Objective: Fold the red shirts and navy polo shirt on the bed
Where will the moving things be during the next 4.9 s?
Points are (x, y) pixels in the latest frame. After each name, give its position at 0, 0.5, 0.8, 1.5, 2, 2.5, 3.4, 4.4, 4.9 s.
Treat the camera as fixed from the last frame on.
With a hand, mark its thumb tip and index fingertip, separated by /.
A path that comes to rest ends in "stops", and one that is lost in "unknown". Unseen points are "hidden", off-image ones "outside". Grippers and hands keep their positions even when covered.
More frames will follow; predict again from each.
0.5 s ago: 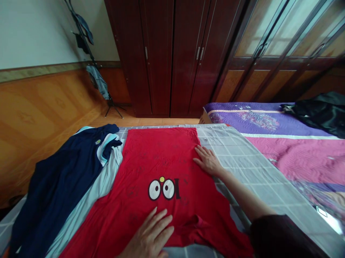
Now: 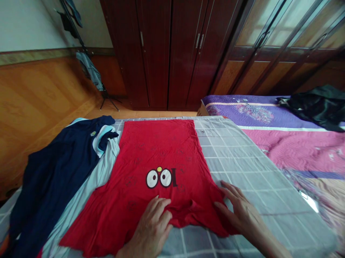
left hand: (166, 222)/(172, 220) (175, 249)/(183, 229) outside outside outside (116, 205)/(125, 195) (73, 214)/(70, 221) (106, 179)/(102, 180) (87, 209)/(82, 212)
right hand: (217, 203)/(216, 189) (225, 227)/(221, 232) (232, 242)/(223, 231) (212, 197)/(212, 197) (233, 198)/(230, 196) (194, 213)/(180, 198) (112, 245)/(110, 248) outside outside

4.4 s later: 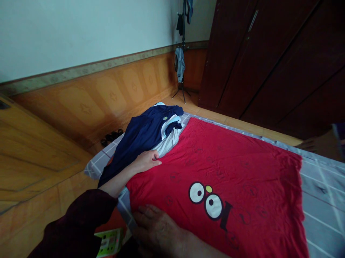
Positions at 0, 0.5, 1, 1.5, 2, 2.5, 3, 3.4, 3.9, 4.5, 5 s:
red T-shirt with cartoon eyes: (215, 189) (212, 190) (212, 191) (214, 195) (223, 197) (222, 196) (222, 196) (222, 193) stops
left hand: (160, 162)/(158, 160) (143, 177)/(140, 175) (136, 167)/(133, 171) (147, 169)/(145, 168) (166, 202)/(170, 199) (144, 220)/(148, 223) (165, 187)/(167, 184) (172, 196)/(171, 163) (167, 205)/(170, 175) (164, 217)/(173, 195) (178, 202)/(175, 172)
right hand: (135, 253)/(135, 232) (135, 252)/(128, 232) outside/(125, 232) (137, 233)/(142, 203) (180, 177)/(181, 178) (179, 173)/(179, 174) (180, 174)/(179, 176) (180, 174)/(179, 176) (178, 175)/(177, 171) (173, 175)/(172, 161) (179, 171)/(179, 160)

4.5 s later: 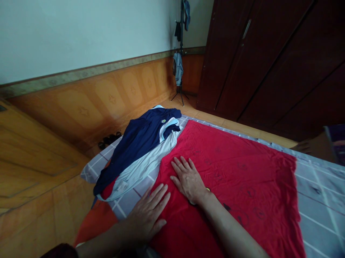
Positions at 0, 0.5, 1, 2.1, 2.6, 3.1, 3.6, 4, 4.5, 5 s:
red T-shirt with cartoon eyes: (218, 191) (218, 191) (218, 191) (232, 216) (241, 222) (220, 207) (216, 209) (215, 205) (211, 200) (208, 197)
left hand: (162, 221)/(171, 197) (176, 205)/(173, 174) (178, 213)/(175, 177) outside outside outside/(229, 243) outside outside (224, 250)/(229, 253) outside
right hand: (171, 177)/(170, 163) (177, 173)/(177, 162) (179, 177)/(179, 164) outside outside outside/(275, 239) outside outside (277, 249)/(278, 252) (277, 246)/(277, 249)

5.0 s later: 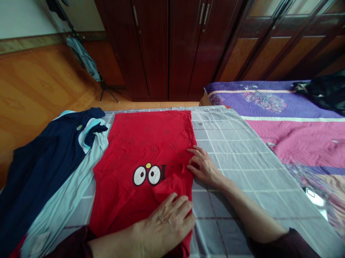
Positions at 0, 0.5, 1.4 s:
left hand: (187, 226)/(192, 217) (191, 235)/(192, 196) (190, 235)/(188, 180)
right hand: (188, 165)/(189, 167) (185, 165)/(185, 166) (186, 156)/(187, 146)

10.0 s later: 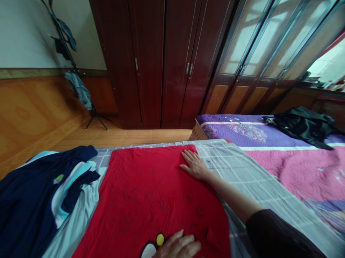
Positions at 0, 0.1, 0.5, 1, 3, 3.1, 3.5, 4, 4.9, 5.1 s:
red T-shirt with cartoon eyes: (157, 219) (157, 219) (157, 219) (157, 219) hidden hidden (163, 211) (162, 197) stops
right hand: (181, 167)/(182, 154) (187, 155)/(189, 146) (191, 161)/(194, 149) outside/(198, 220) unknown

